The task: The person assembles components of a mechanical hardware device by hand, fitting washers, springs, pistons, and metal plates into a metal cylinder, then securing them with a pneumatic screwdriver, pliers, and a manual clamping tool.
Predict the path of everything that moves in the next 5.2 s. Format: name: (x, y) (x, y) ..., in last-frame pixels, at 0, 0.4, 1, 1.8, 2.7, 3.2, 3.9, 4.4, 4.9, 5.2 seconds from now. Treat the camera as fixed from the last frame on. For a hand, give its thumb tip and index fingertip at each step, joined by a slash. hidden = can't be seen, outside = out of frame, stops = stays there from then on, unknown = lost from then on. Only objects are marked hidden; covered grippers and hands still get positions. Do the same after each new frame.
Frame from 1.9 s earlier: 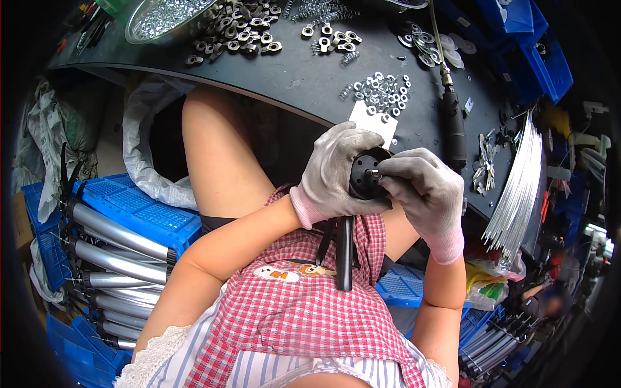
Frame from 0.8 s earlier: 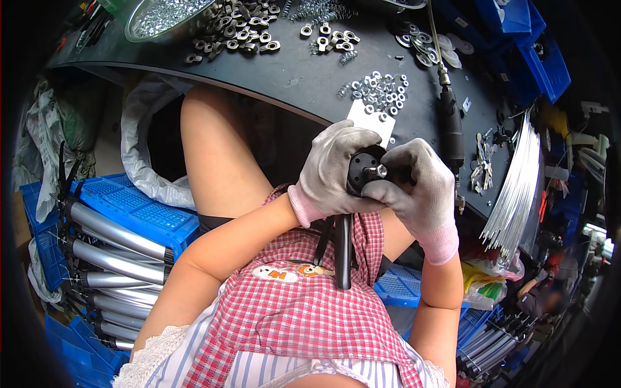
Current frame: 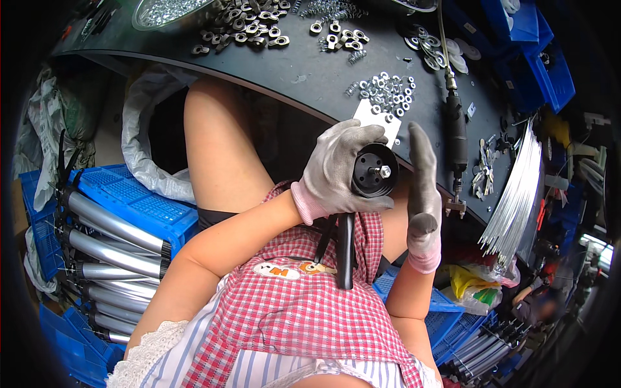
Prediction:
white plastic piston disc: hidden hidden hidden hidden hidden hidden hidden (487, 38) (384, 173) (378, 173)
round metal backing plate: hidden hidden hidden hidden (438, 56) (376, 171) (373, 172) (378, 171) hidden hidden
left hand: (389, 203)/(382, 132) (387, 205)/(383, 134) (387, 204)/(382, 138) (383, 208)/(378, 148) (375, 184)/(376, 165) (380, 200)/(390, 149) (376, 186)/(382, 158) (378, 194)/(383, 153) (389, 216)/(396, 137) (387, 203)/(387, 149)
right hand: (442, 214)/(403, 149) (425, 224)/(399, 151) (430, 214)/(385, 163) (483, 122)/(467, 129) (434, 73)/(438, 68) (409, 179)/(413, 165) (438, 51)/(443, 36) (491, 43)/(491, 38) (404, 168)/(402, 114) (428, 132)/(434, 106)

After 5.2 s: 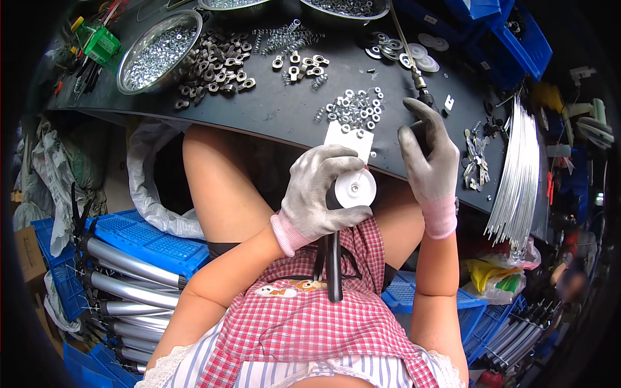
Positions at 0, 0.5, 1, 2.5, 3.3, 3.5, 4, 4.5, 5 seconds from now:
black caulking gun handle with steel rod: (342, 206) (349, 201) (340, 208) (341, 205) (343, 201) (343, 202) (343, 203) (340, 204) (327, 202)
white plastic piston disc: (355, 188) (359, 187) (351, 193) (358, 188) (356, 184) (356, 183) (355, 187) (355, 186) (332, 171)
small steel hex nut: hidden hidden (367, 176) (360, 187) (357, 184) (357, 184) (356, 187) (356, 186) (333, 170)
left hand: (369, 215)/(359, 164) (370, 211)/(359, 163) (364, 212)/(355, 168) (373, 210)/(360, 165) (364, 208)/(351, 142) (363, 212)/(341, 139) (365, 214)/(340, 143) (363, 215)/(339, 146) (338, 219)/(317, 151)
right hand: (398, 139)/(401, 111) (380, 128)/(382, 122) (377, 179)/(382, 165) (368, 196)/(373, 177) (383, 198)/(363, 183) (394, 187)/(379, 154) (440, 202)/(385, 166) (379, 210)/(362, 199) (337, 253)/(329, 220)

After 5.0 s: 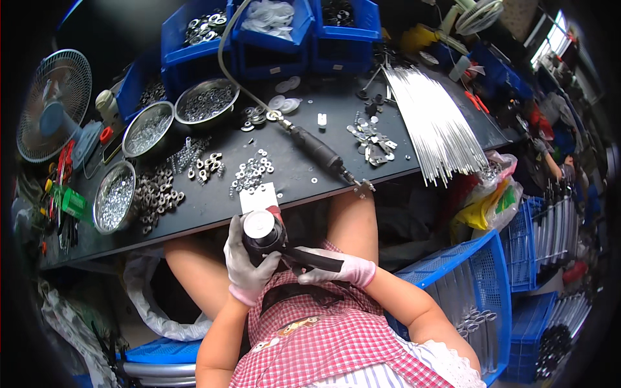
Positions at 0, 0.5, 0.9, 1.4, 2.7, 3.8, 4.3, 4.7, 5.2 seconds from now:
black caulking gun handle with steel rod: (269, 247) (314, 278) (513, 264) (465, 226) (406, 131) (248, 192) (285, 219) (287, 256) (262, 281)
aluminium cylinder tube: hidden hidden hidden hidden hidden (447, 377) (491, 353) (537, 198) (467, 131)
white plastic piston disc: (259, 224) (309, 277) (542, 260) (494, 209) hidden hidden hidden (454, 121) (421, 148)
small steel hex nut: (259, 223) (309, 278) hidden hidden hidden hidden hidden hidden hidden
left hand: (284, 255)/(236, 215) (293, 287)/(270, 247) (307, 296)/(319, 295) (308, 310)/(312, 259) (275, 273)/(285, 263) (247, 218)/(249, 239) (271, 233)/(273, 241) (263, 282)/(266, 278) (243, 314)/(235, 301)
right hand: (301, 280)/(286, 262) (311, 268)/(308, 281) (485, 273)/(476, 279) (442, 248)/(433, 243) (391, 162)/(410, 144) (436, 383)/(443, 373) (480, 359)/(494, 355) (570, 236)/(564, 211) (512, 119)/(495, 107)

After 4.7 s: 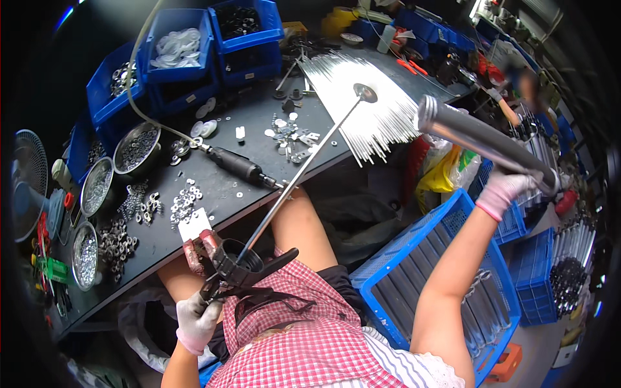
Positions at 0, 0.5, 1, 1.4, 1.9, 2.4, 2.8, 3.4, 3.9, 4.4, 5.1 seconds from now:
black caulking gun handle with steel rod: (233, 274) (220, 302) (217, 324) (221, 302) (208, 250) (211, 240) (209, 241) (169, 264) (160, 269) (158, 264) (169, 256)
aluminium cylinder tube: (490, 143) (391, 98) (385, 144) (304, 211) (273, 171) (299, 174) (297, 174) (261, 186) (258, 208) (263, 208) (271, 205)
white plastic piston disc: (365, 92) (335, 131) hidden hidden hidden hidden hidden hidden hidden hidden hidden
left hand: (218, 303)/(220, 299) (214, 336)/(203, 326) (201, 342)/(191, 337) (197, 326)/(190, 328) (190, 267)/(188, 262) (238, 238)/(215, 170) (237, 241)/(226, 175) (181, 265)/(172, 230) (177, 279)/(156, 243) (176, 275)/(159, 235) (184, 264)/(175, 228)
right hand: (541, 171)/(526, 147) (437, 70)/(415, 64) (417, 100)/(389, 101) (351, 168)/(330, 153) (256, 204)/(230, 193) (256, 198)/(239, 183) (251, 205)/(237, 193) (316, 222)/(324, 225) (344, 232)/(345, 229) (366, 219)/(368, 212) (358, 176)/(355, 158)

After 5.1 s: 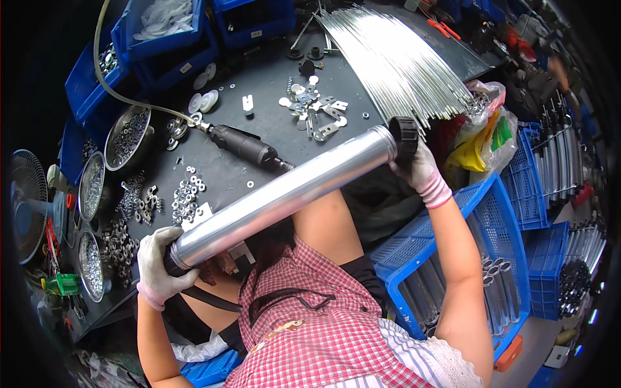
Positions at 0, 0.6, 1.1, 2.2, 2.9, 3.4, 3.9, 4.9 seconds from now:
black caulking gun handle with steel rod: (173, 264) (169, 260) (164, 250) (163, 251) (165, 254) (109, 270) (108, 297) (145, 289)
aluminium cylinder tube: (286, 196) (287, 199) (288, 198) (288, 208) (291, 229) (231, 231) (181, 252) (228, 302)
black ribbed end cap: (405, 141) (410, 146) (415, 151) (414, 162) (422, 201) (398, 199) (340, 253) hidden
left hand: (191, 269)/(175, 233) (188, 269)/(176, 234) (182, 264)/(175, 227) (181, 266)/(176, 230) (182, 284)/(174, 226) (144, 265)/(113, 236) (127, 287)/(91, 254) (97, 329)/(76, 318)
right hand: (390, 155)/(386, 132) (424, 168)/(389, 117) (407, 163)/(417, 152) (422, 179)/(398, 139) (392, 229)/(402, 163) (437, 126)/(395, 153) (410, 191)/(353, 143) (288, 330)/(248, 294)

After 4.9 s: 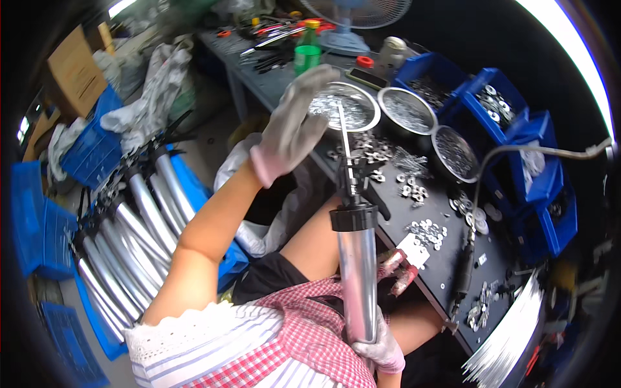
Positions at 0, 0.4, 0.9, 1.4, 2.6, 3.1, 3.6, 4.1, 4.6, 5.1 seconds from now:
black caulking gun handle with steel rod: (353, 189) (283, 197) (205, 155) (178, 89) (118, 147) (120, 111) (149, 141) (144, 146) stops
aluminium cylinder tube: (359, 286) (314, 280) (255, 228) (209, 221) (161, 215) (160, 196) (176, 211) (170, 211) (171, 207) (172, 213)
black ribbed end cap: hidden hidden hidden (215, 331) (202, 269) (197, 271) (205, 272) (198, 271) (206, 264) (206, 271)
left hand: (342, 134)/(346, 96) (315, 94)/(326, 116) (255, 185)/(210, 157) (197, 167)/(207, 125) (135, 180)/(134, 174) (126, 159)/(146, 144) (172, 179)/(150, 167) (186, 223)/(158, 202) (184, 225)/(203, 220) (202, 244)/(185, 229)
right hand: (353, 347)/(363, 300) (350, 339)/(351, 298) (311, 275)/(320, 218) (255, 142)/(258, 120) (304, 214)/(301, 201) (307, 219)/(304, 205) (313, 221)/(308, 210) (305, 232)/(299, 221) (294, 230)/(288, 221) (292, 235)/(287, 228)

